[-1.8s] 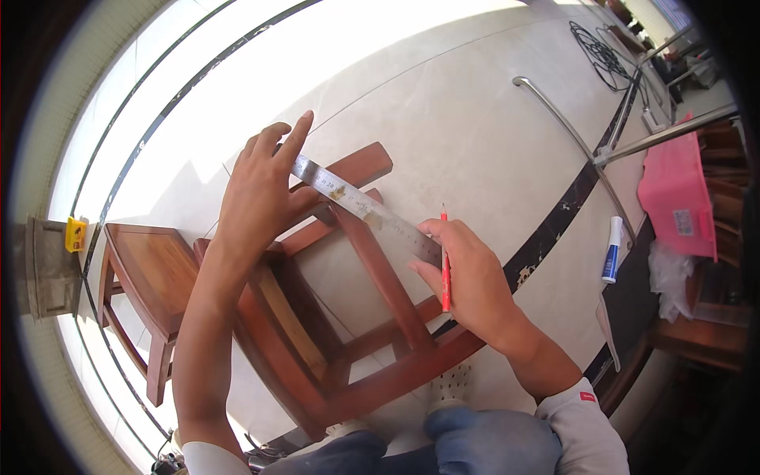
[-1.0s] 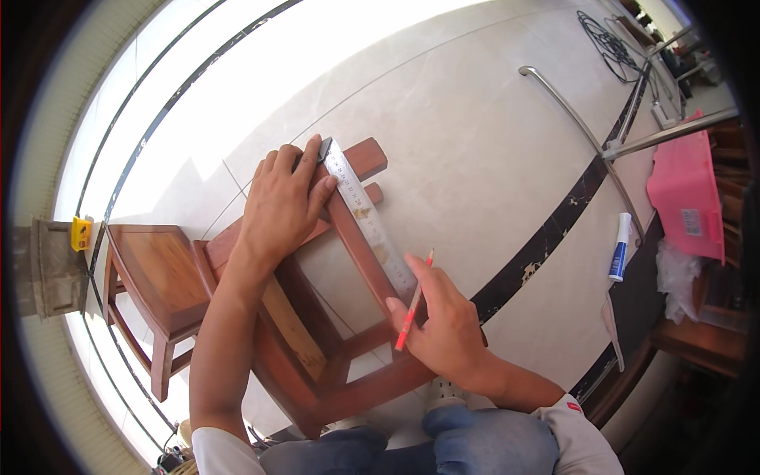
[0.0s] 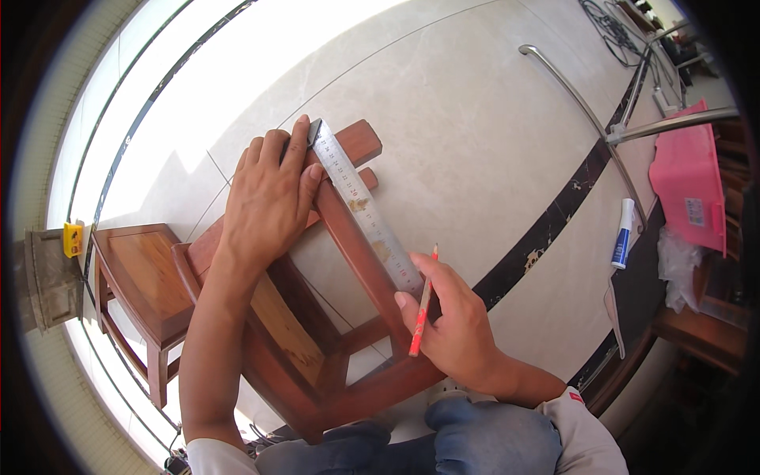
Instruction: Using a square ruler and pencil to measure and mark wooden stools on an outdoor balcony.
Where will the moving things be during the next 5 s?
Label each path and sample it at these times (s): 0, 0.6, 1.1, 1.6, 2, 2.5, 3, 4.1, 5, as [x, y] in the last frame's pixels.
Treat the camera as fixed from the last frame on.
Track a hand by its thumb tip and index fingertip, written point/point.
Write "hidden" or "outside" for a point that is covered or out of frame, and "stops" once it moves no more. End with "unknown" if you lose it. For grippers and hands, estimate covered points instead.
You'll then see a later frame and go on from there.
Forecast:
steel square ruler: [365, 213] [364, 217] [378, 221] [376, 220] [376, 221] [378, 222] [393, 255] [401, 391] [404, 375]
red pencil: [424, 303] [420, 305] [460, 217] [386, 148] [383, 150] [453, 213] [523, 271] [534, 341] [523, 341]
left hand: [315, 165]/[303, 123] [315, 166]/[302, 122] [316, 163]/[308, 117] [320, 163]/[308, 120] [316, 163]/[307, 118] [318, 161]/[305, 122] [251, 217]/[242, 151] [304, 430]/[281, 413] [308, 419]/[299, 418]
right hand: [403, 300]/[416, 259] [398, 301]/[414, 261] [422, 203]/[419, 171] [364, 141]/[355, 139] [365, 145]/[360, 148] [420, 197]/[414, 188] [478, 285]/[482, 252] [503, 345]/[513, 323] [492, 335]/[501, 324]

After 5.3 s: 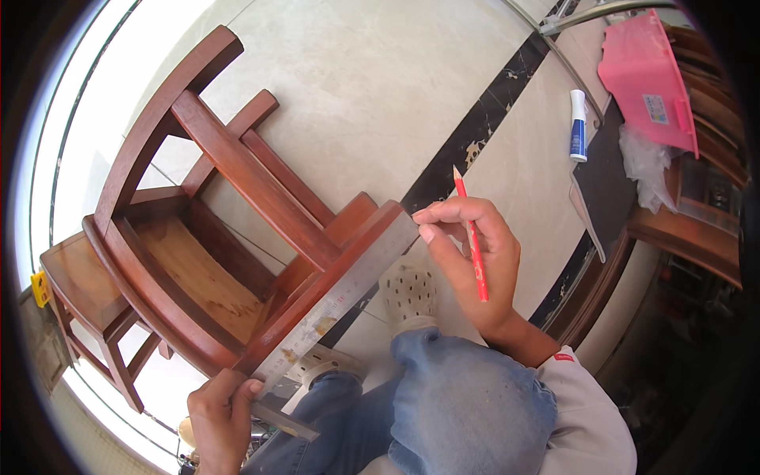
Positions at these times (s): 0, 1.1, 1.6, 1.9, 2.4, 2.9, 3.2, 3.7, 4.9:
steel square ruler: [330, 306] [336, 297] [330, 300] [331, 298] [331, 296] [330, 304] [329, 303] [329, 304] [337, 332]
red pencil: [471, 234] [461, 237] [468, 230] [467, 230] [463, 234] [478, 222] [454, 195] [442, 209] [448, 300]
left hand: [252, 389]/[246, 391] [251, 375]/[236, 386] [250, 377]/[235, 386] [249, 372]/[233, 389] [247, 374]/[231, 390] [250, 376]/[235, 393] [249, 376]/[235, 393] [251, 373]/[236, 391] [281, 385]/[269, 379]
right hand: [429, 233]/[435, 217] [428, 229]/[430, 212] [431, 226]/[432, 211] [428, 227]/[432, 212] [426, 229]/[427, 215] [444, 215]/[412, 198] [389, 220]/[403, 221] [379, 225]/[389, 222] [407, 317]/[408, 287]

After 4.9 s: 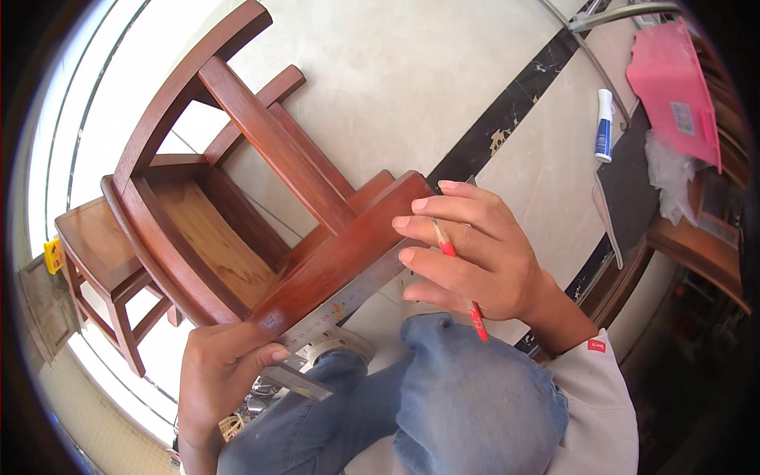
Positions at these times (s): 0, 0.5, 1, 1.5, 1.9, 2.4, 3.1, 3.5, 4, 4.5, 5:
steel square ruler: [344, 303] [284, 191] [326, 158] [319, 157] [313, 156] [311, 158] [315, 153] [314, 155] [313, 156] stops
red pencil: [460, 279] [427, 302] [441, 212] [390, 207] [433, 187] [492, 225] [456, 255] [452, 253] [455, 253] [456, 254] [517, 240]
left hand: [282, 354]/[271, 346] [286, 306]/[274, 314] [397, 328]/[393, 290] [370, 301]/[364, 265] [370, 287]/[392, 244] [375, 294]/[391, 246] [383, 289]/[389, 245] [382, 290]/[389, 244] [377, 288]/[386, 246] [375, 289]/[386, 244] [364, 289]/[380, 243]
right hand: [416, 294]/[420, 260] [371, 312]/[363, 265] [375, 201]/[379, 184] [360, 187]/[365, 166] [382, 172]/[385, 151] [454, 208]/[440, 184] [420, 231]/[428, 222] [418, 230]/[425, 220] [423, 229]/[431, 224] [421, 228]/[427, 223] [481, 223]/[470, 215]

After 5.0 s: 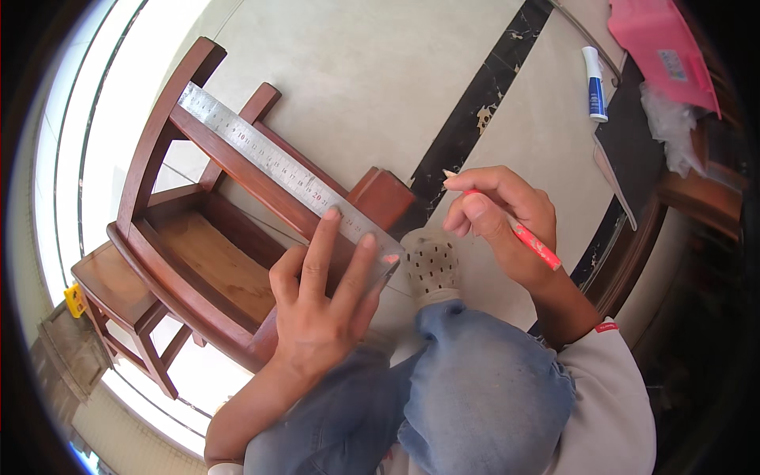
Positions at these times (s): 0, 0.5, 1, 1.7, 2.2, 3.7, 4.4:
steel square ruler: [290, 176] [361, 162] [428, 135] [455, 132] [478, 145] [477, 149] [469, 151]
red pencil: [505, 221] [458, 221] [456, 206] [483, 181] [493, 174] [491, 175] [484, 168]
reddish wooden stool: [249, 216] [249, 216] [240, 213] [242, 232] [219, 228] [208, 194] [205, 195]
left hand: [364, 289]/[368, 243] [379, 304]/[383, 276] [310, 304]/[280, 260] [234, 350]/[203, 301] [167, 319]/[151, 242] [103, 170]/[94, 151] [107, 168]/[95, 155]
right hand: [463, 209]/[452, 202] [409, 231]/[420, 192] [420, 203]/[413, 184] [454, 176]/[453, 163] [480, 175]/[491, 153] [481, 176]/[490, 153] [474, 170]/[481, 150]

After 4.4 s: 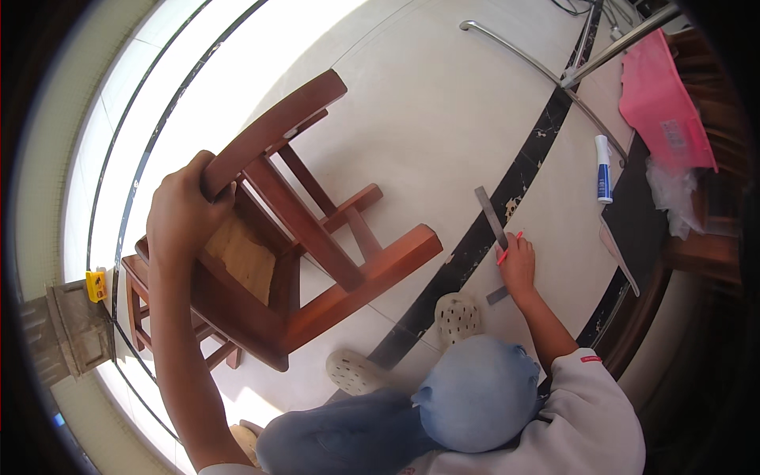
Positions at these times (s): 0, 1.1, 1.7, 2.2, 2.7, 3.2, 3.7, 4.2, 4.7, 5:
red pencil: [508, 248] [447, 255] [450, 251] [446, 257] [442, 255] [441, 248] [439, 247] [455, 241] [440, 238] [443, 237]
reddish wooden stool: [285, 237] [244, 241] [244, 242] [247, 241] [241, 240] [233, 239] stops
left hand: [223, 188]/[211, 172] [160, 213]/[145, 177] [158, 211]/[142, 184] [163, 204]/[146, 179] [161, 206]/[141, 182] [149, 205]/[130, 180] [146, 203]/[130, 178] stops
right hand: [500, 250]/[507, 233] [435, 264]/[443, 264] [434, 258]/[445, 259] [440, 269]/[453, 268] [441, 266]/[450, 263] [430, 263]/[445, 255] [428, 259]/[435, 251] [434, 254]/[442, 244] stops

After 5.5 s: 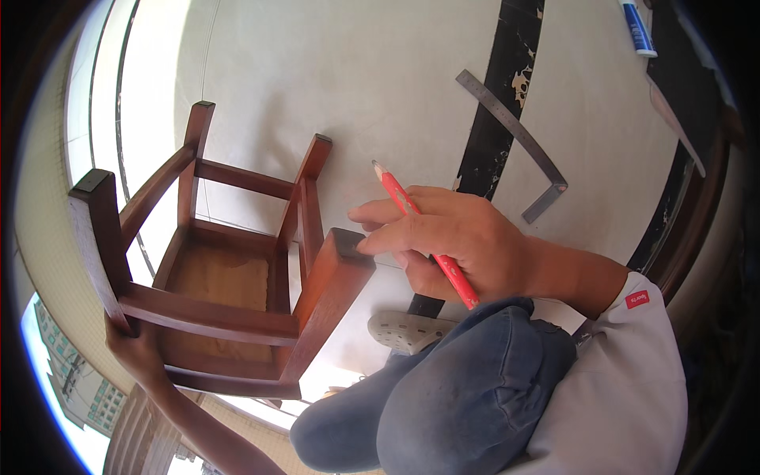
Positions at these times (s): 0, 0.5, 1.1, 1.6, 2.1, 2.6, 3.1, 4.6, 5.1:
red pencil: [425, 234] [446, 238] [566, 224] [505, 389] [282, 326] [233, 214] [218, 206] hidden hidden
reddish wooden stool: [228, 264] [237, 264] [243, 304] [240, 309] [235, 304] [247, 265] [245, 274] [679, 397] hidden
reddish wooden stool: hidden hidden [218, 361] [218, 361] [218, 361] [218, 361] [241, 319] hidden [127, 294]
left hand: [138, 305]/[113, 294] [152, 308]/[123, 294] [204, 314]/[178, 308] [218, 285]/[201, 285] [200, 256]/[185, 251] [173, 343]/[154, 336] [251, 359]/[257, 362] [125, 348]/[136, 337] [107, 310]/[114, 299]
right hand: [410, 255]/[386, 244] [427, 262]/[406, 248] [538, 233]/[522, 230] [479, 378]/[461, 368] [272, 314]/[240, 301] [235, 240]/[243, 192] [217, 239]/[226, 217] [694, 403]/[700, 384] unknown

